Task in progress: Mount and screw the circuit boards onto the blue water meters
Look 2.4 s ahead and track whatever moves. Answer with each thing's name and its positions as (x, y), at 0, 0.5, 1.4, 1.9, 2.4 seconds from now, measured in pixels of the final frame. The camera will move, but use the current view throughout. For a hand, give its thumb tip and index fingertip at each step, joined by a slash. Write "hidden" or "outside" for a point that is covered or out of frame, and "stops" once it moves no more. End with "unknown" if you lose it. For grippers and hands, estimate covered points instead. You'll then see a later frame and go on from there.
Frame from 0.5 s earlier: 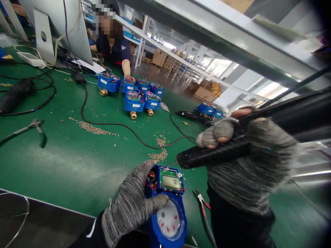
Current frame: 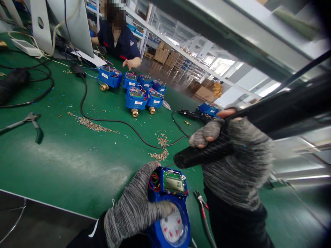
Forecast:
black electric screwdriver: (251, 129) (250, 135) (212, 157) (236, 189) (236, 189)
left hand: (169, 206)/(155, 166) (169, 202)/(155, 166) (152, 188)/(151, 170) (152, 181)/(154, 171) (162, 189)/(157, 181)
right hand: (230, 115)/(227, 114) (217, 123)/(218, 118) (203, 158)/(208, 158) (195, 183)/(193, 170) (187, 200)/(179, 178)

